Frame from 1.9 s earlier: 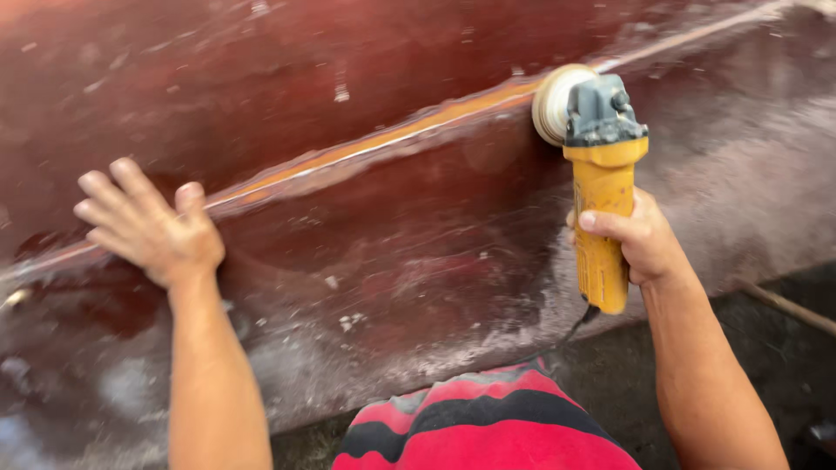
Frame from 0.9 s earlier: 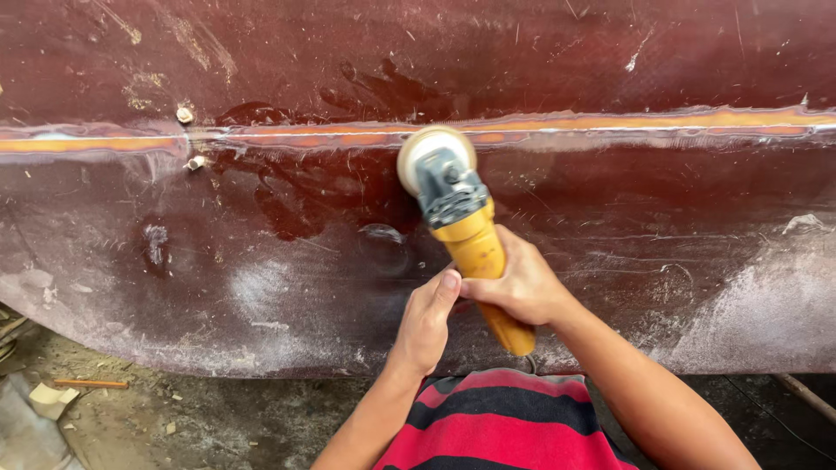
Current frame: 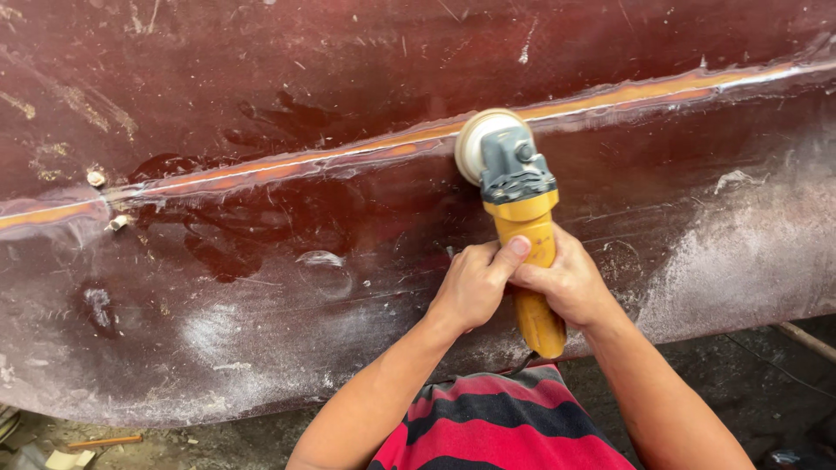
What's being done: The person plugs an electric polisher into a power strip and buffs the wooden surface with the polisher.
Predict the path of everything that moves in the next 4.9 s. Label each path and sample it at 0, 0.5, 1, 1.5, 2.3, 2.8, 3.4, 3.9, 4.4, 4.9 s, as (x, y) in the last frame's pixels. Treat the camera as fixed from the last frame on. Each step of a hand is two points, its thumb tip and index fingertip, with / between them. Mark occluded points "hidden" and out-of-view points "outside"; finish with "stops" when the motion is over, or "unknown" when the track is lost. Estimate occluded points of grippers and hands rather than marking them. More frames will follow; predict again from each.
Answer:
yellow electric polisher: (521, 222) (481, 220) (578, 219) (577, 227) (550, 229) (335, 281) (402, 260) (505, 230) (377, 248) (512, 218)
left hand: (522, 239)/(525, 250) (492, 241)/(510, 249) (582, 233)/(574, 251) (581, 245)/(578, 254) (547, 254)/(538, 272) (330, 301)/(367, 301) (395, 274)/(420, 287) (497, 246)/(497, 265) (371, 268)/(408, 268) (510, 226)/(507, 244)
right hand: (513, 270)/(508, 234) (483, 268)/(485, 230) (567, 259)/(559, 230) (569, 266)/(561, 230) (545, 266)/(537, 246) (343, 323)/(348, 289) (400, 302)/(397, 268) (497, 266)/(493, 241) (389, 291)/(396, 260) (510, 252)/(503, 228)

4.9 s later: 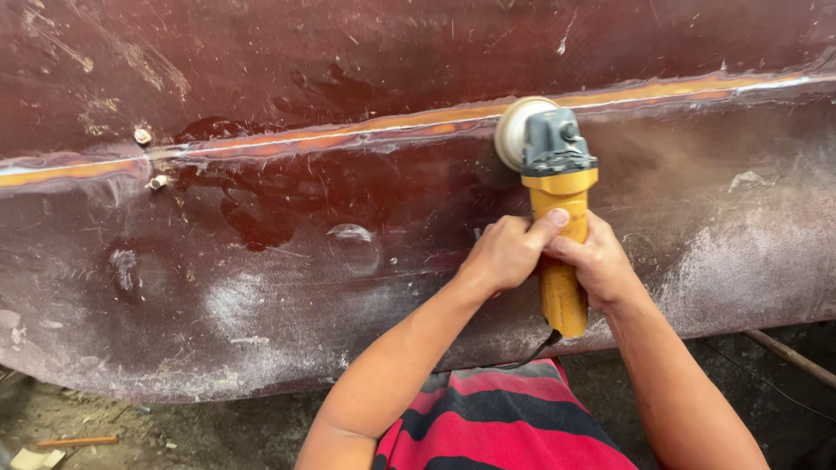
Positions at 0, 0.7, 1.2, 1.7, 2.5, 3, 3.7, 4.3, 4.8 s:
yellow electric polisher: (558, 204) (561, 194) (594, 198) (541, 183) (460, 194) (662, 195) (749, 122) (679, 192) (660, 271)
left hand: (561, 210)/(546, 231) (563, 210)/(558, 232) (601, 211)/(583, 225) (544, 191)/(544, 210) (339, 156)/(301, 101) (344, 118)/(268, 81) (327, 90)/(251, 90) (468, 175)/(419, 139) (435, 195)/(390, 157)
right hand: (551, 239)/(544, 214) (547, 236)/(545, 204) (587, 229)/(578, 202) (533, 220)/(527, 190) (450, 240)/(458, 204) (630, 219)/(629, 203) (724, 156)/(714, 137) (681, 244)/(653, 211) (640, 317)/(627, 283)

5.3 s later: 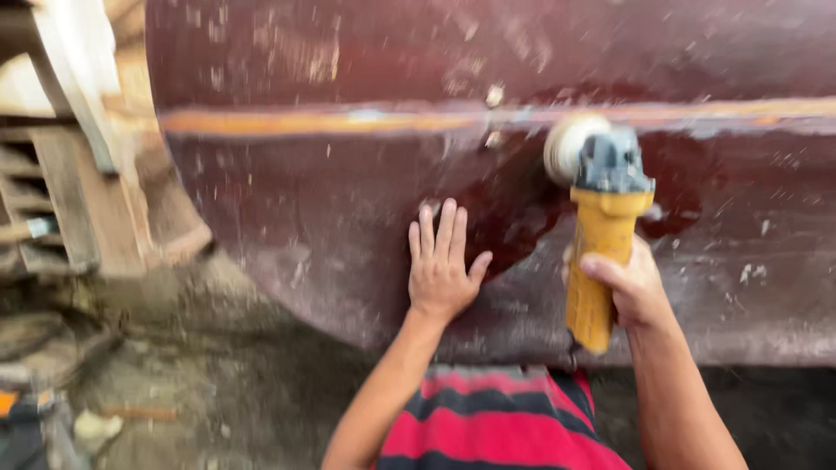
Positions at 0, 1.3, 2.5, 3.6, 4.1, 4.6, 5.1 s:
yellow electric polisher: (606, 225) (565, 182) (572, 181) (574, 187) (573, 189) (592, 209) (589, 210)
left hand: (489, 254)/(458, 211) (568, 193)/(573, 208) (572, 192)/(572, 215) (574, 203)/(576, 221) (573, 204)/(576, 223) (595, 225)/(588, 233) (590, 224)/(590, 238)
right hand: (588, 264)/(579, 233) (555, 216)/(551, 192) (560, 217)/(555, 194) (561, 225)/(560, 204) (561, 229)/(557, 205) (582, 243)/(576, 217) (576, 248)/(573, 222)

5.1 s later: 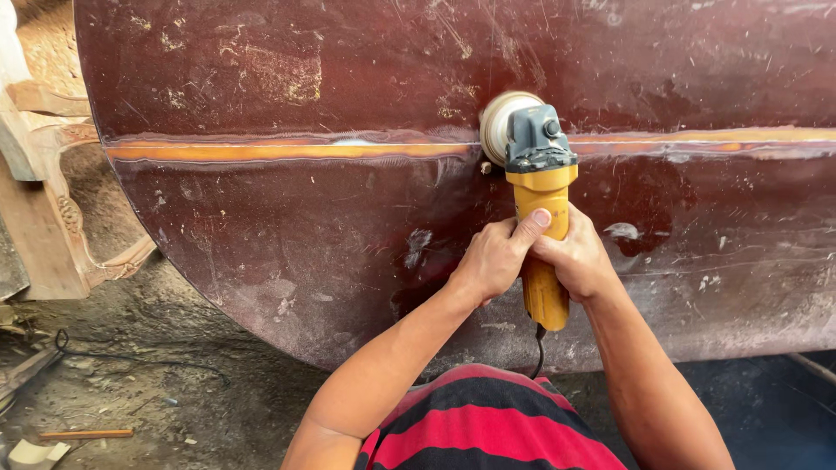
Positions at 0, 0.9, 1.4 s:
yellow electric polisher: (541, 196) (549, 209) (545, 232)
left hand: (541, 211)/(542, 224) (548, 227)/(543, 245) (546, 253)/(542, 251)
right hand: (528, 233)/(526, 207) (535, 251)/(532, 224) (536, 270)/(531, 239)

